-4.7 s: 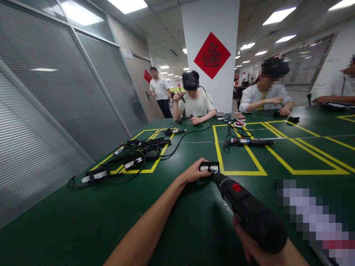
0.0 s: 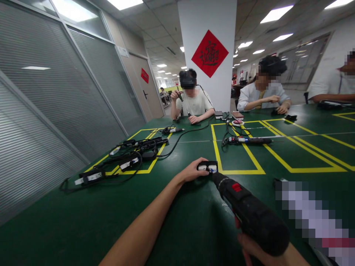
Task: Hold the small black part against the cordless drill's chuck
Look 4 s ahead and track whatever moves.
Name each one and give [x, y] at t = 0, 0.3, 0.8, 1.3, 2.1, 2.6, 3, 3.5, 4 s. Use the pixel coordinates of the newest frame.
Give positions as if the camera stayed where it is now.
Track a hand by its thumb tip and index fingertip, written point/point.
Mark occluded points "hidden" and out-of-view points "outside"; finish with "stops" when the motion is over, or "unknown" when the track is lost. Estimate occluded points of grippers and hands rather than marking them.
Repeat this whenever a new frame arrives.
right hand: [238, 239]/[237, 241] [237, 239]/[242, 253] [239, 237]/[244, 254] [238, 233]/[237, 239] [238, 230]/[233, 224] [236, 231]/[244, 258] [238, 228]/[236, 227] [237, 229]/[234, 225] [238, 229]/[235, 221]

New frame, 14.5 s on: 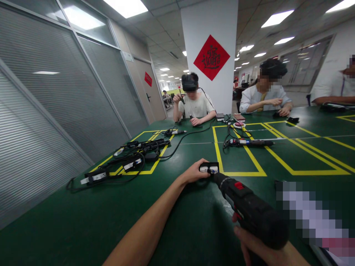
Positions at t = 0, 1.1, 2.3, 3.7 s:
right hand: [233, 226]/[231, 222] [231, 227]/[228, 230] [233, 225]/[231, 223] [234, 224]/[229, 220]

